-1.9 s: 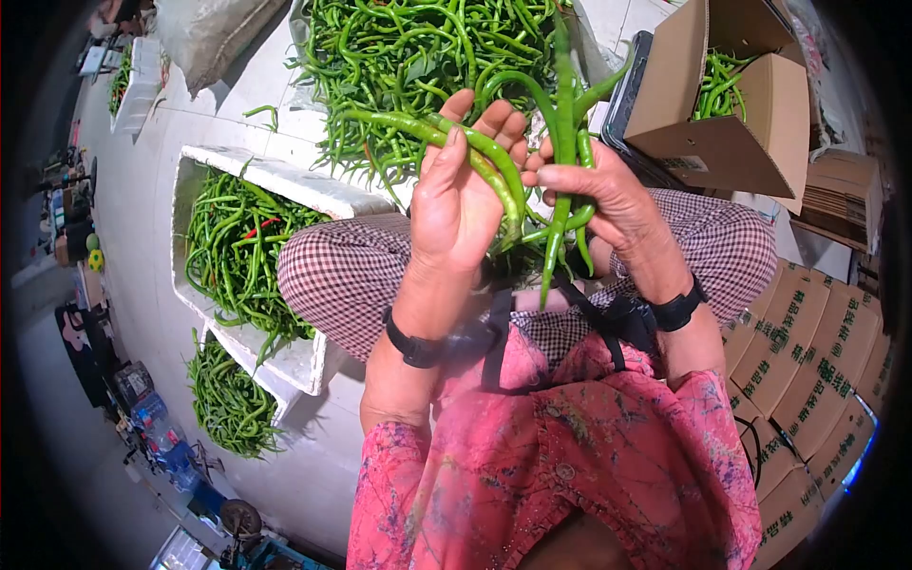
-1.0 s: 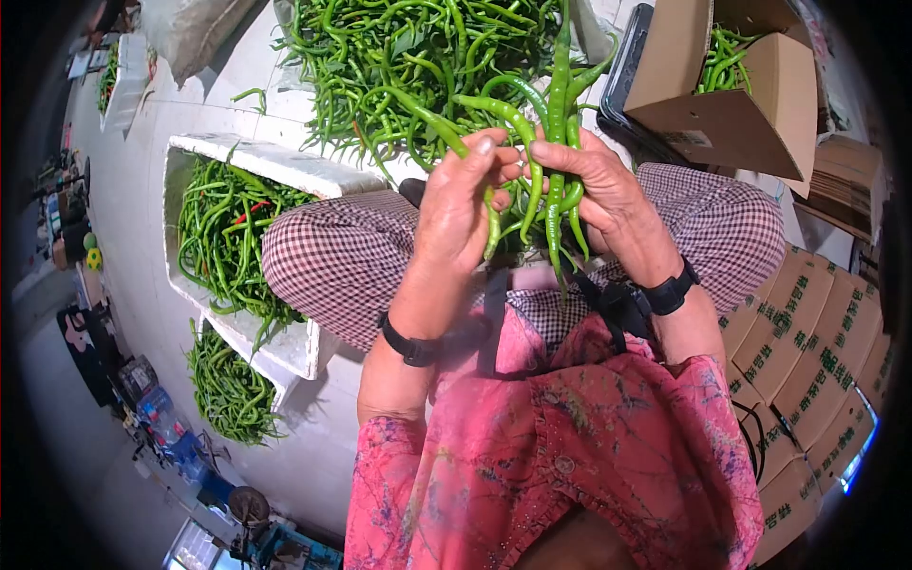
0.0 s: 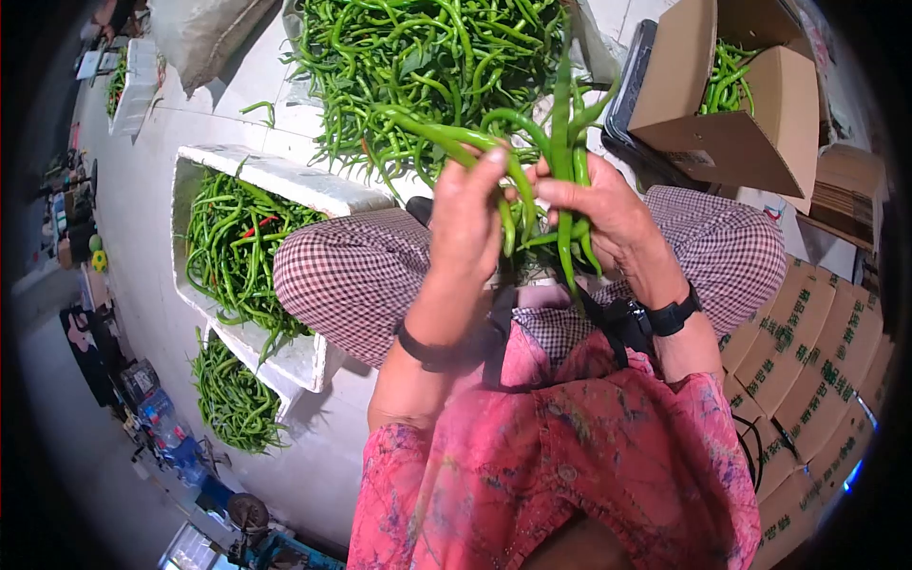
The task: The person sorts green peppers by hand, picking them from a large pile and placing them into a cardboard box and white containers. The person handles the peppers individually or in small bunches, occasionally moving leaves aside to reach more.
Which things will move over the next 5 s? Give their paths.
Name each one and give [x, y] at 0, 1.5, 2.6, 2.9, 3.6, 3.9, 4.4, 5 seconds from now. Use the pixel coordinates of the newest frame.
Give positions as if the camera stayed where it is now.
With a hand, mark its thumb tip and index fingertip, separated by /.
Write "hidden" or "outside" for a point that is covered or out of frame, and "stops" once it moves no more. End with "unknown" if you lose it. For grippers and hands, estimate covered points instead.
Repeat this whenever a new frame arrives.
bunch of green peppers: [561, 171] [501, 185] [532, 186] [544, 192] [732, 73] [732, 73] hidden hidden
left hand: [494, 153]/[498, 146] [512, 153]/[522, 143] [528, 160]/[537, 124] [546, 158]/[554, 141] [357, 54]/[370, 44] [380, 135]/[383, 127] [424, 168]/[415, 162] [398, 47]/[387, 45]
right hand: [546, 183]/[537, 163] [551, 188]/[536, 159] [565, 185]/[540, 151] [561, 207]/[547, 158] [804, 43]/[792, 42] [632, 128]/[613, 125] [505, 134]/[507, 130] [461, 20]/[486, 9]

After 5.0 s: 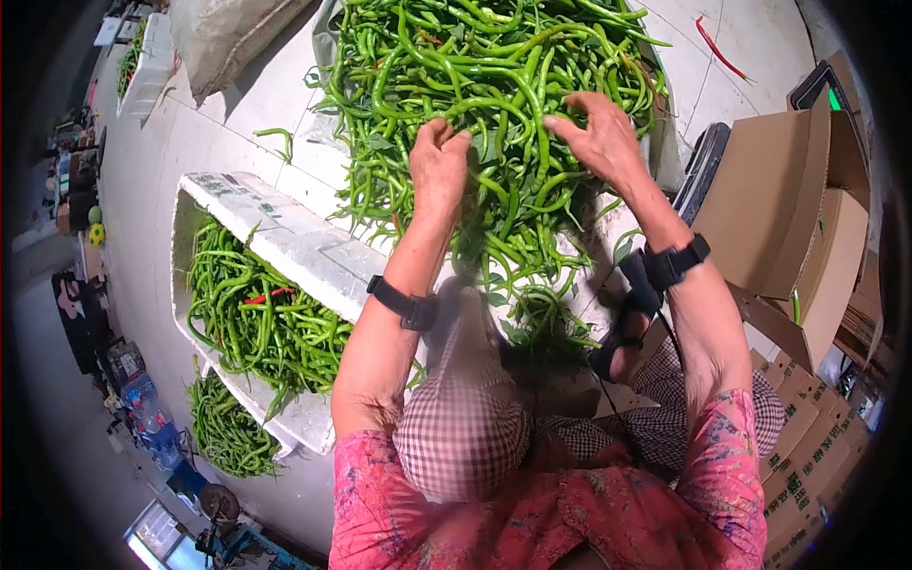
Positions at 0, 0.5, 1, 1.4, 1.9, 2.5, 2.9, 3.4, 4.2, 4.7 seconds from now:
bunch of long green peppers: hidden hidden [496, 175] [501, 189] [496, 198] [474, 203] [451, 208] [414, 234] [411, 514] [516, 443]
long green pepper: hidden hidden hidden hidden hidden hidden hidden [508, 225] [705, 391] [623, 362]
left hand: [460, 135]/[444, 122] [482, 148]/[475, 142] [477, 246]/[436, 221] [489, 229]/[461, 206] [498, 248]/[487, 213] [456, 214]/[439, 187] [470, 244]/[443, 192] [439, 258]/[410, 166] outside/[363, 305] [494, 432]/[478, 302]
right hand: [549, 124]/[576, 105] [497, 173]/[510, 138] [542, 231]/[553, 168] [547, 226]/[567, 194] [527, 237]/[534, 210] [486, 243]/[496, 201] [459, 300]/[460, 259] [445, 328]/[420, 292] [603, 388]/[617, 329] [646, 394]/[620, 387]

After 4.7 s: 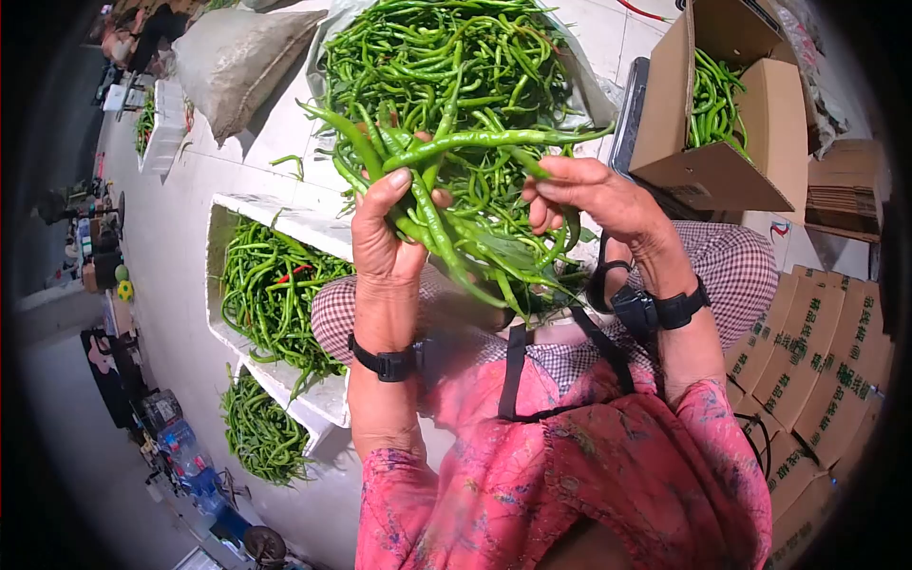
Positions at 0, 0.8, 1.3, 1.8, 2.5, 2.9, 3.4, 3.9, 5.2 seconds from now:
bunch of long green peppers: [420, 192] [448, 203] [499, 213] [507, 215] [489, 260] [459, 237] [480, 234] [497, 241] [476, 227]
long green pepper: [484, 138] [496, 132] [569, 136] [591, 103] [210, 195] hidden hidden hidden hidden
red-tipped green pepper: hidden hidden hidden [511, 169] [476, 166] [457, 165] [520, 142] [529, 149] [524, 157]
left hand: [401, 179]/[387, 123] [425, 182]/[405, 146] [514, 207]/[495, 157] [522, 213]/[514, 162] [490, 210]/[477, 174] [470, 201]/[446, 163] [482, 204]/[464, 166] [487, 199]/[473, 172] [471, 203]/[460, 165]
right hand: [541, 183]/[529, 196] [617, 127]/[595, 127] [564, 138]/[545, 130] [573, 103]/[577, 109] [239, 231]/[259, 199] [489, 229]/[508, 216] [543, 172]/[534, 174] [530, 167]/[529, 162] [534, 211]/[535, 205]

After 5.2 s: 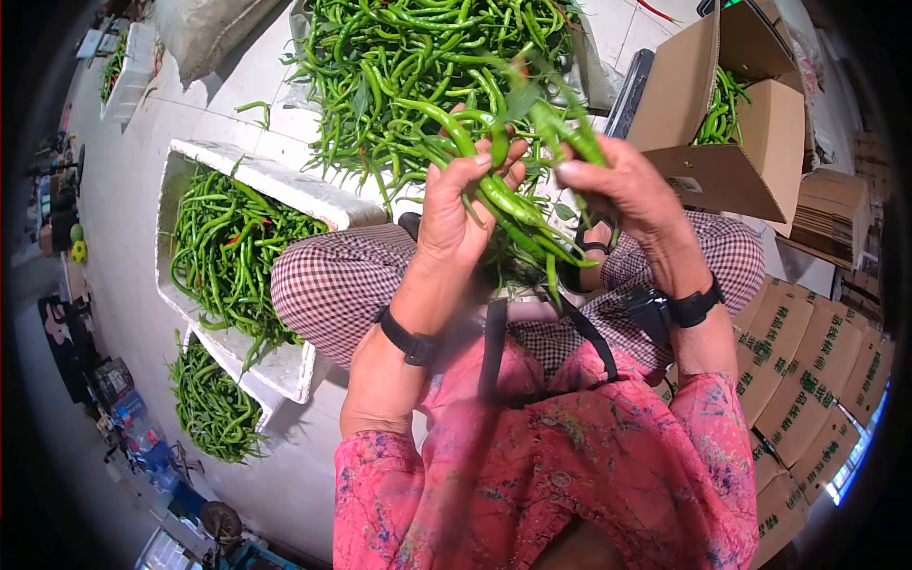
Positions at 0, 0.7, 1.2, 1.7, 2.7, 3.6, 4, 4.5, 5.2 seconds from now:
bunch of long green peppers: [492, 185] [496, 170] [343, 196] [288, 220] [545, 212] [554, 185] [560, 179] [506, 187] [498, 203]
small bunch of curved green peppers: hidden [433, 158] [239, 217] [188, 321] hidden hidden hidden hidden hidden
red-tipped green pepper: [556, 117] [440, 111] [310, 124] [250, 186] [547, 166] [563, 153] [577, 147] [529, 167] [530, 178]
left hand: [484, 158]/[472, 116] [478, 145]/[459, 108] [237, 212]/[219, 154] [212, 303]/[202, 284] [438, 265]/[443, 244] [518, 235]/[505, 231] [499, 225]/[492, 211] [513, 195]/[508, 179] [510, 204]/[507, 191]
right hand: [561, 176]/[556, 170] [504, 222]/[501, 168] [363, 237]/[349, 207] [303, 257]/[303, 222] [547, 188]/[523, 180] [563, 183]/[533, 172] [551, 189]/[529, 178] [526, 221]/[511, 194] [532, 217]/[511, 229]

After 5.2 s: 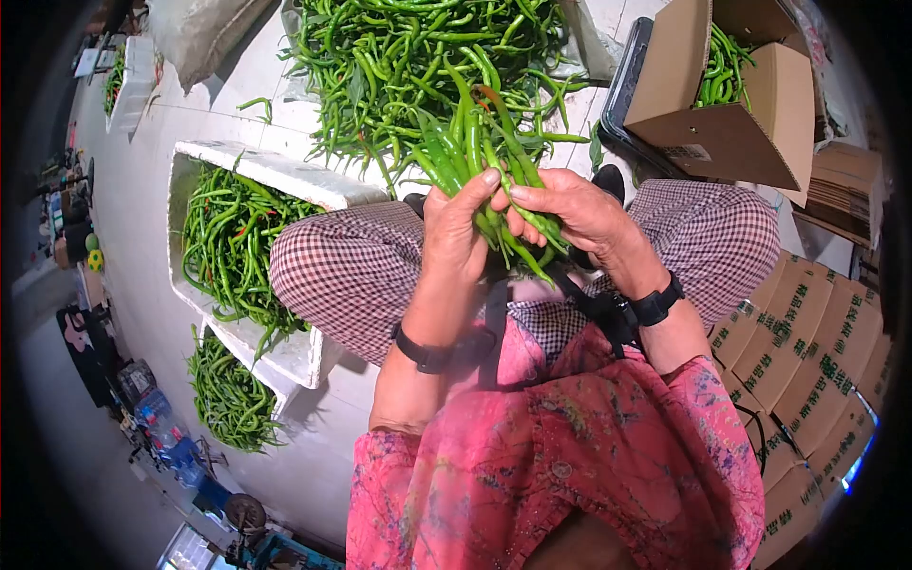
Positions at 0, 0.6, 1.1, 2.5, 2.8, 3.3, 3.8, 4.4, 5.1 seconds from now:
bunch of long green peppers: [482, 174] [445, 192] [401, 203] [585, 168] [588, 171] [602, 171] [596, 165] [622, 175] [585, 185]
red-tipped green pepper: [513, 145] [471, 131] [136, 222] hidden hidden hidden hidden hidden hidden
left hand: [493, 174]/[491, 161] [449, 171]/[457, 163] [402, 190]/[409, 187] [462, 203]/[476, 185] [479, 209]/[474, 184] [504, 223]/[484, 184] [507, 224]/[497, 206] [482, 208]/[499, 198] [506, 92]/[499, 80]
right hand: [518, 186]/[500, 201] [466, 175]/[452, 185] [134, 256]/[167, 242] [601, 150]/[551, 83] [603, 152]/[557, 85] [628, 163]/[604, 104] [609, 166]/[572, 105] [634, 184]/[589, 138] [596, 174]/[531, 136]

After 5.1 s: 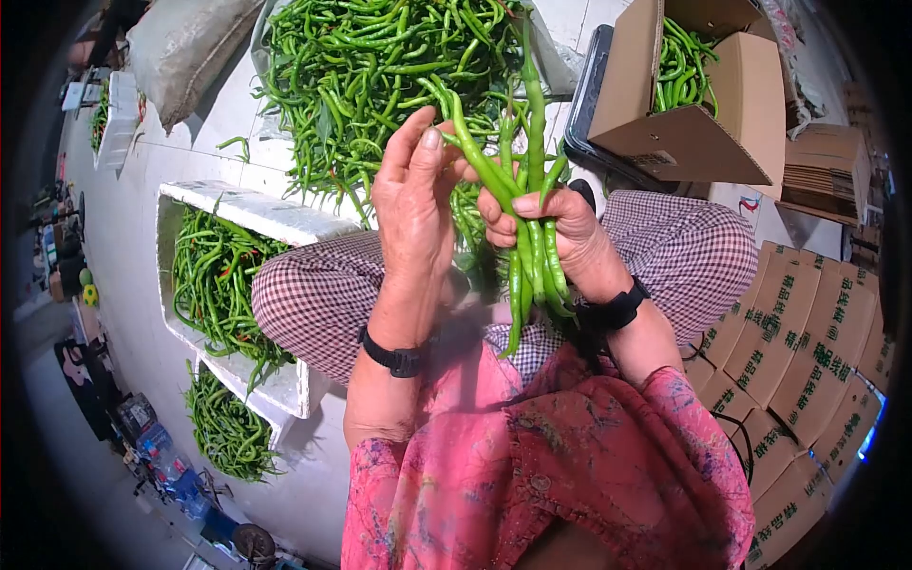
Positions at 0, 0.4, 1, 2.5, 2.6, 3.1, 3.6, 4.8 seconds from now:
bunch of long green peppers: [527, 214] [514, 193] [509, 193] [682, 59] [678, 67] stops
slender green pepper: hidden hidden hidden hidden hidden [660, 106] [729, 64] [705, 96]
left hand: [434, 135]/[435, 119] [515, 234]/[505, 205] [496, 226]/[492, 219] [344, 131]/[348, 129] [346, 146]/[351, 143] [383, 177]/[386, 176] [373, 199]/[377, 203] [510, 138]/[516, 144]
right hand: [530, 205]/[468, 172] [519, 196]/[474, 147] [514, 186]/[476, 139] [700, 55]/[698, 58] [705, 77]/[702, 73] [670, 108]/[652, 98] [739, 33]/[739, 56] [750, 102]/[744, 97]

